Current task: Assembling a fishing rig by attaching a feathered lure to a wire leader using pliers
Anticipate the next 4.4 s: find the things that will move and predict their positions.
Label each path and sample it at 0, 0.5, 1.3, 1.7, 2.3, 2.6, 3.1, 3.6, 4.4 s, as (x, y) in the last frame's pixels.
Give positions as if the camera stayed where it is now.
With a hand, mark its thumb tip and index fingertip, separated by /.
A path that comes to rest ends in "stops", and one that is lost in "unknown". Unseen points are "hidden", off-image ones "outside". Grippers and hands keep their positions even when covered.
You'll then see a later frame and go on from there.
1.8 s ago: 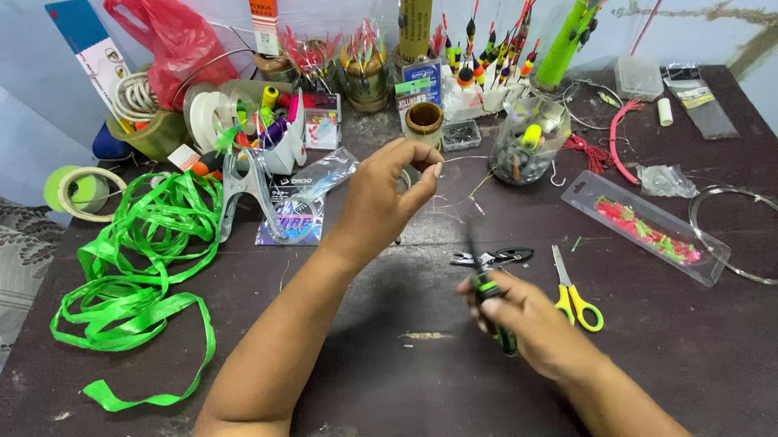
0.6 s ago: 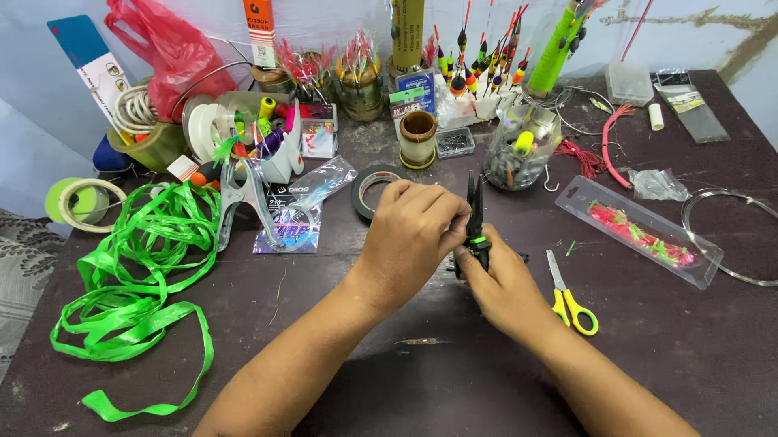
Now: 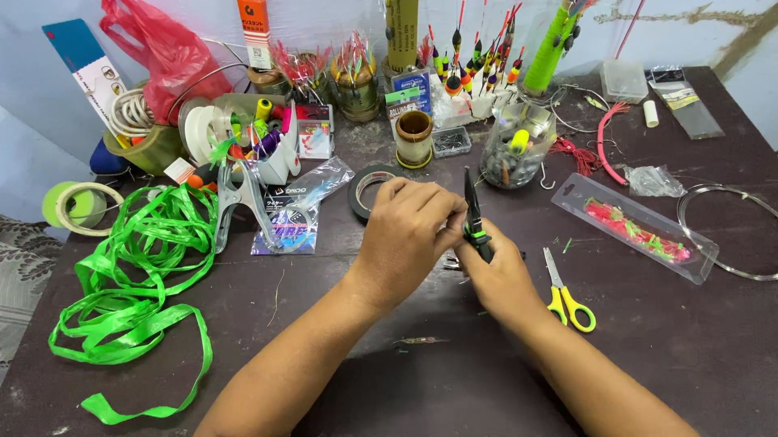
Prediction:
green and black long-nose pliers: (475, 229) (479, 227) (490, 233) (513, 237) (612, 187) (432, 314) (441, 310) stops
thin coiled wire leader: hidden hidden (442, 238) (458, 224) (460, 225) (460, 226) (460, 226) (438, 232) (457, 224)
left hand: (459, 211)/(459, 209) (464, 215)/(463, 212) (372, 149)/(377, 155) (392, 163)/(397, 171) (380, 150)/(389, 154) (380, 148)/(388, 152) (412, 174)/(414, 182) (430, 178)/(434, 186) (394, 242)/(383, 237)
right hand: (458, 236)/(457, 249) (462, 241)/(468, 254) (488, 241)/(464, 239) (537, 233)/(521, 210) (571, 203)/(639, 172) (425, 330)/(437, 301) (464, 288)/(465, 291) (462, 211)/(440, 220) (487, 188)/(465, 191)

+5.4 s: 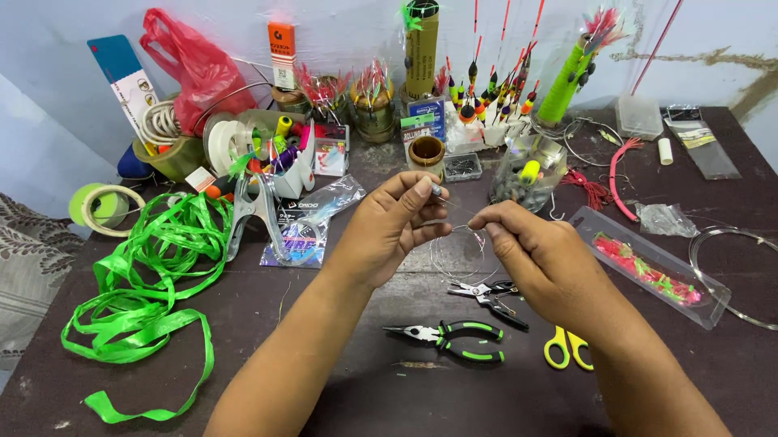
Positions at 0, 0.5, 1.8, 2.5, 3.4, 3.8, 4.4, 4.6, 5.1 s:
thin coiled wire leader: (462, 252) (462, 252) (457, 255) (456, 254) (461, 262) (449, 255) (450, 255) (445, 258) (452, 256)
small gray oval sinker: (436, 191) (435, 190) hidden (467, 219) hidden hidden hidden hidden hidden
left hand: (426, 186)/(435, 186) (424, 185)/(434, 188) (465, 221)/(455, 202) (449, 199)/(459, 200) (466, 214)/(476, 206) (448, 205)/(458, 201) (448, 211)/(451, 224) (444, 212)/(452, 221) (427, 198)/(437, 207)
right hand: (489, 232)/(470, 231) (490, 232)/(471, 233) (478, 228)/(456, 230) (489, 231)/(469, 204) (467, 230)/(446, 219) (465, 232)/(444, 206) (465, 236)/(450, 232) (455, 235)/(456, 239) (463, 229)/(457, 236)

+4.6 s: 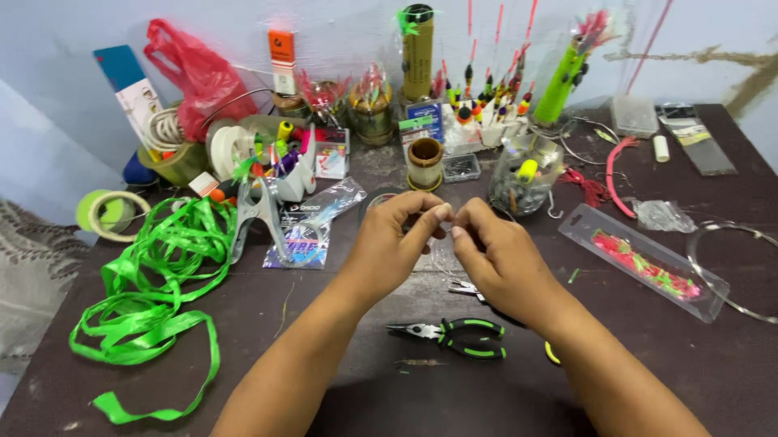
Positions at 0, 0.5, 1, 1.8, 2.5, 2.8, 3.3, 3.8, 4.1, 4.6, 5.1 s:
thin coiled wire leader: (445, 255) (452, 253) (464, 251) (467, 253) (459, 251) (460, 247) (458, 247) (453, 246) stops
metal spring clamp with red tips: (255, 208) (255, 208) (259, 203) (313, 214) (387, 274) (398, 288) (396, 293) stops
green feathered lure: (246, 168) (246, 168) (244, 167) (293, 182) (381, 241) (396, 257) (399, 265) (397, 270) (398, 270) stops
left hand: (444, 210)/(451, 219) (426, 197)/(437, 206) (289, 214)/(232, 207) (339, 238)/(293, 204) (396, 298)/(380, 243) (407, 316)/(395, 271) (404, 315)/(398, 257) stops
right hand: (455, 233)/(456, 237) (463, 227)/(457, 233) (492, 199)/(491, 206) (488, 208)/(489, 202) (479, 246)/(472, 235) (480, 261)/(472, 257) (477, 258)/(477, 260) (478, 258)/(468, 256) (473, 261)/(464, 260) (476, 260)/(466, 259) (467, 262)/(451, 258)

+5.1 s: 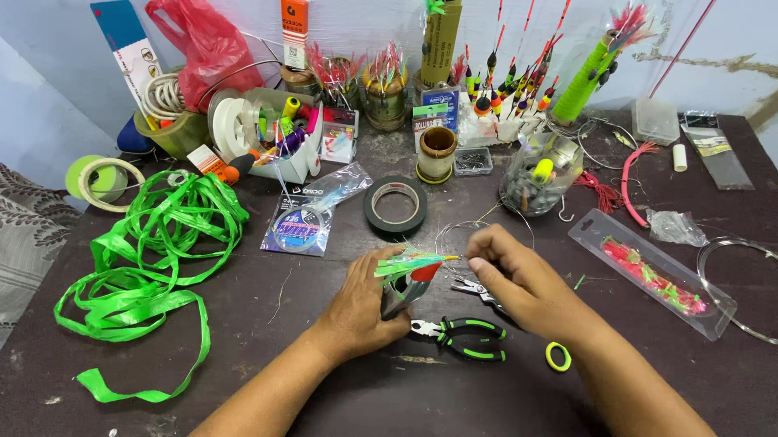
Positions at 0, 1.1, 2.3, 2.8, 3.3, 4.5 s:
left hand: (404, 315)/(405, 248) (409, 318)/(410, 257) (408, 316)/(411, 260) (407, 316)/(412, 263) (407, 317)/(412, 267) (408, 324)/(405, 290)
right hand: (477, 263)/(460, 256) (475, 250)/(460, 249) (482, 248)/(471, 248) (489, 247)/(469, 246) (476, 260)/(462, 253) (482, 264)/(483, 256)

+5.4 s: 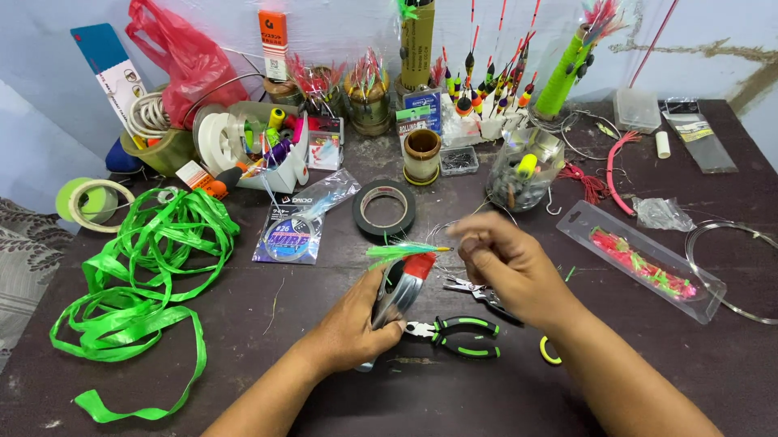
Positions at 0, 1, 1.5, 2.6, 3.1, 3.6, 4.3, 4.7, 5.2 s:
green and black long-nose pliers: (439, 331) (439, 331) (439, 331) (439, 331) (439, 331) (439, 351) (421, 354) (429, 328) (433, 329)
thin coiled wire leader: (446, 237) (454, 235) (453, 238) (468, 248) (473, 256) (470, 255) (454, 257) (438, 249) (434, 240)
metal spring clamp with red tips: (400, 290) (401, 284) (397, 291) (339, 294) (325, 300) stops
green feathered lure: (402, 251) (410, 244) (406, 257) (486, 203) (494, 212) (467, 232) (435, 247) (423, 247) (408, 262)
left hand: (400, 326)/(400, 265) (400, 317)/(391, 259) (389, 313)/(376, 274) (367, 310)/(316, 292) (413, 333)/(397, 299) (470, 400)/(468, 346) (420, 372)/(421, 369) (433, 353)/(448, 339) (432, 353)/(450, 333)
right hand: (467, 246)/(449, 239) (464, 253)/(469, 258) (460, 262)/(465, 269) (540, 216)/(542, 221) (547, 225)/(554, 234) (522, 231)/(527, 241) (483, 243)/(485, 249) (471, 243)/(471, 247) (454, 259)/(450, 258)

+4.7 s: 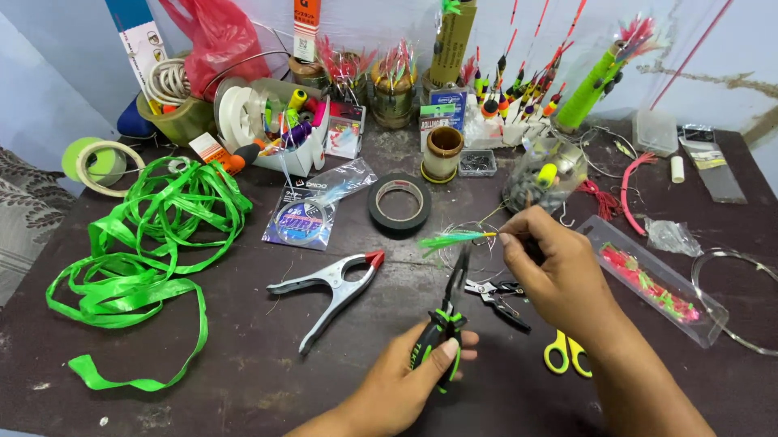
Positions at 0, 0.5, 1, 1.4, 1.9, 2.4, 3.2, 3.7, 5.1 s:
green and black long-nose pliers: (446, 320) (451, 322) (449, 323) (447, 321) (447, 321) (446, 319) (433, 286) (425, 282) (426, 287)
thin coiled wire leader: (469, 243) (466, 233) (465, 231) (465, 232) (468, 232) (469, 231) (479, 233) (490, 230) (520, 211)
green feathered lure: (453, 239) (437, 253) (431, 250) (432, 253) (430, 261) (427, 248) (413, 204) (407, 202) (406, 209)
left hand: (455, 345)/(467, 333) (455, 345)/(470, 328) (454, 344)/(466, 327) (451, 343)/(462, 326) (452, 339)/(460, 335) (450, 336)/(460, 333) (441, 307)/(442, 291) (434, 304)/(433, 280) (437, 312)/(435, 292)
right hand: (504, 240)/(503, 244) (485, 254)/(480, 253) (477, 262)/(475, 257) (477, 265)/(480, 266) (475, 262)/(478, 264) (473, 262)/(482, 271) (478, 229)/(487, 199) (473, 233)/(463, 219) (464, 226)/(468, 222)

